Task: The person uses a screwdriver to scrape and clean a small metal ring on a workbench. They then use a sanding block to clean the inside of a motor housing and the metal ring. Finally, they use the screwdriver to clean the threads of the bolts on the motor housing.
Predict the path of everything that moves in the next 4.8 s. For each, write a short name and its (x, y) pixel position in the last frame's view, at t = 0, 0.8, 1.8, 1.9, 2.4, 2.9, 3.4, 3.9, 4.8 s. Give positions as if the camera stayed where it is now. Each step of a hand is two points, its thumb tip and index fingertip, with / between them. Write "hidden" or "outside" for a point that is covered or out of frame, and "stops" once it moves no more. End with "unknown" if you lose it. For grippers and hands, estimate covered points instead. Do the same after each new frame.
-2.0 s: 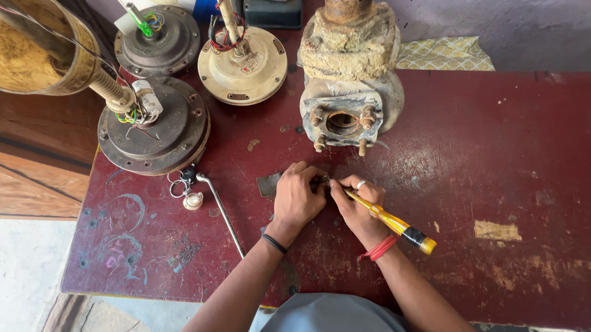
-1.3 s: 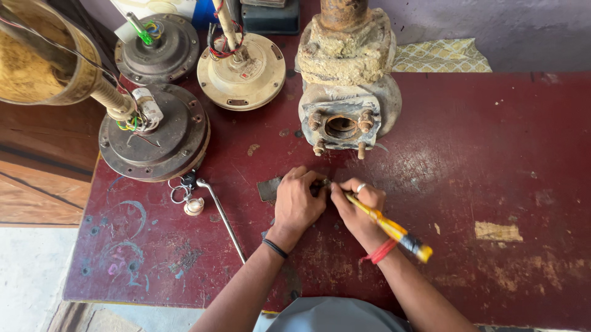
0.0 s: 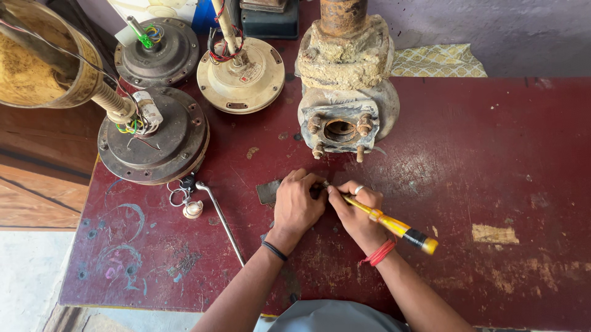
yellow screwdriver with black tape: (382, 219) (375, 229) (375, 229) (375, 233) (373, 232) (377, 231) (376, 230) (378, 230) (384, 221)

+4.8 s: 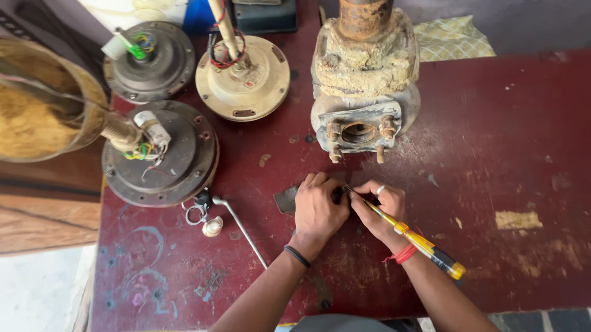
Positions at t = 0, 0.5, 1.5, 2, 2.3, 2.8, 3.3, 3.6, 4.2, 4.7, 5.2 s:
yellow screwdriver with black tape: (404, 231) (406, 243) (395, 247) (396, 245) (395, 244) (396, 245) (400, 241) (400, 245) (402, 242) (400, 243) (398, 246)

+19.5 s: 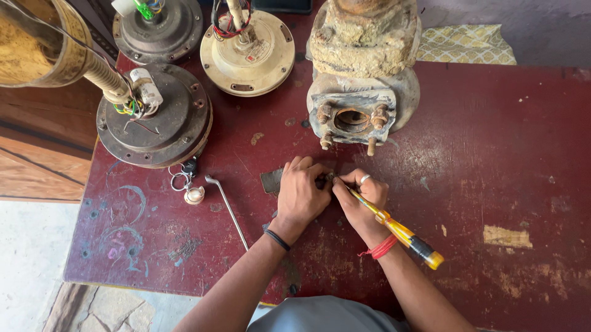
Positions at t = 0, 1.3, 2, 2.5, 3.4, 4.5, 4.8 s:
yellow screwdriver with black tape: (386, 219) (387, 221) (385, 222) (385, 222) (400, 217) (377, 228) (377, 230)
left hand: (327, 181)/(327, 173) (329, 182)/(329, 171) (327, 178)/(330, 169) (326, 181)/(329, 171) (334, 192)/(330, 179) (329, 182)/(331, 170) (330, 182)/(331, 171)
right hand: (336, 179)/(340, 182) (338, 180)/(341, 182) (338, 178)/(341, 181) (339, 177)/(342, 179) (351, 175)/(353, 176) (339, 183)/(347, 187) (339, 183)/(347, 189)

